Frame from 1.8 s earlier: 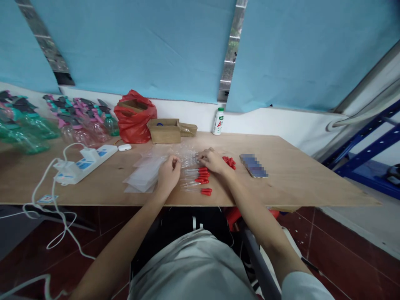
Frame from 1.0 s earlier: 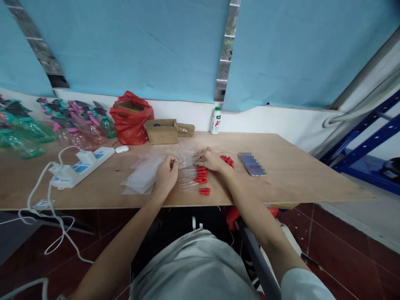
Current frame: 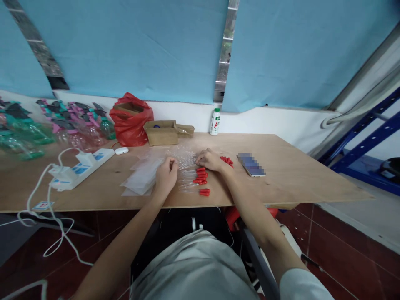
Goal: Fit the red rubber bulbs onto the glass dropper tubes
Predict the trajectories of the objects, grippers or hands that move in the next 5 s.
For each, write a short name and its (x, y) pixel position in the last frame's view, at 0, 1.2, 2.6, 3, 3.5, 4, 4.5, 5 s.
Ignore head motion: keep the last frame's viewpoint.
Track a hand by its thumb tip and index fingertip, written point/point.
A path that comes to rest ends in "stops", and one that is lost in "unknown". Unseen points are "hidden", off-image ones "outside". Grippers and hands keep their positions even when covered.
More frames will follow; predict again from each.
left hand: (176, 162)/(177, 165) (185, 165)/(186, 168) (180, 164)/(181, 163) (179, 163)/(180, 163) (181, 161)/(185, 162) (183, 163)/(187, 161) stops
right hand: (199, 163)/(196, 164) (191, 159)/(191, 159) (208, 154)/(206, 155) (204, 149)/(201, 148) (189, 158)/(187, 157) (189, 160)/(188, 159) (189, 161)/(190, 161) (190, 163)/(189, 163)

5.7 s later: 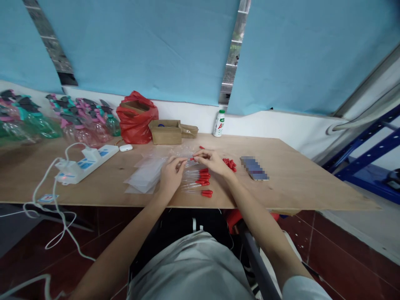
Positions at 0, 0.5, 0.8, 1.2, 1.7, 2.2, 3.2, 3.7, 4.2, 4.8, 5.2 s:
left hand: (185, 162)/(188, 161) (186, 162)/(189, 161) (186, 161)/(189, 160) (188, 162)/(190, 162) (188, 163)/(190, 163) (167, 149)/(177, 153) (164, 149)/(169, 160) (162, 148)/(169, 162) (162, 148)/(170, 162) (162, 148)/(170, 162) (164, 151)/(170, 161)

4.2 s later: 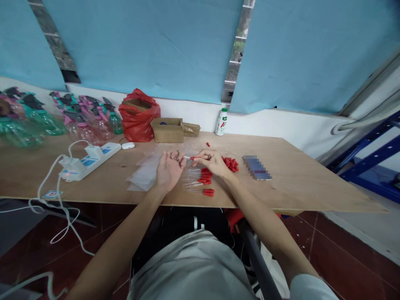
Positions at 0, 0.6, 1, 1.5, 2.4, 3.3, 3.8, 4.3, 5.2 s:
glass dropper tube: (186, 157) (186, 157) (186, 158) (186, 158) (184, 156) (185, 158) (184, 157) (187, 156) (194, 169)
red rubber bulb: (194, 158) (194, 158) (193, 159) (193, 157) (192, 157) (193, 159) (193, 158) (197, 154) (205, 168)
left hand: (164, 146)/(172, 161) (165, 146)/(172, 160) (166, 149)/(172, 159) (166, 149)/(172, 159) (165, 150)/(170, 158) (168, 149)/(173, 160) (165, 149)/(171, 158) (169, 150)/(179, 153) (178, 158)/(181, 158)
right hand: (194, 161)/(194, 159) (194, 161)/(194, 160) (194, 161)/(194, 160) (193, 161)/(193, 160) (192, 160)/(190, 156) (193, 161)/(194, 160) (191, 163)/(191, 157) (194, 158)/(195, 154) (205, 169)/(204, 168)

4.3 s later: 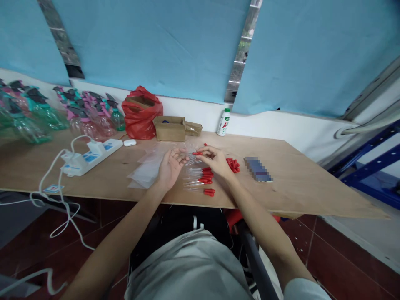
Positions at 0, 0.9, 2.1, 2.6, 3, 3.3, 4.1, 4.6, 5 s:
glass dropper tube: (189, 155) (196, 168) hidden hidden hidden hidden hidden hidden hidden
red rubber bulb: (199, 153) (206, 167) stops
red rubber bulb: (206, 144) (206, 144) hidden hidden hidden (210, 150) (204, 151) (196, 151) (193, 152)
glass dropper tube: hidden hidden hidden hidden (198, 158) (195, 156) (193, 156) (189, 155) (188, 156)
left hand: (172, 148)/(181, 152) (180, 156)/(182, 157) (183, 160)/(186, 161) (184, 160)/(187, 160) (185, 160)/(187, 161) (179, 156)/(178, 151) (191, 160)/(192, 161) (187, 157)/(187, 163) (188, 158)/(190, 163)
right hand: (196, 157)/(197, 153) (207, 168)/(206, 168) (205, 147)/(203, 145) (206, 160)/(203, 159) (206, 163)/(204, 163) (204, 156)/(202, 156) (194, 155)/(195, 154) (193, 155)/(192, 150) (191, 157)/(190, 154)

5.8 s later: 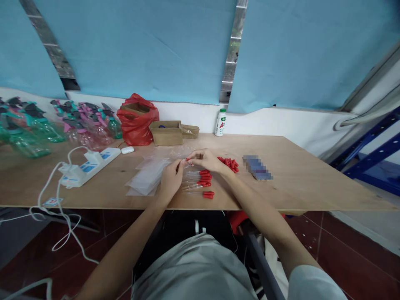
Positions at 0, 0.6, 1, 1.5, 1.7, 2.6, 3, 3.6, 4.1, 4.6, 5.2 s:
right hand: (188, 163)/(187, 161) (188, 164)/(188, 162) (189, 165)/(188, 164) (188, 166)/(189, 166) (186, 166)/(187, 166) (190, 164)/(188, 153) (188, 164)/(185, 156) (186, 163)/(186, 160) stops

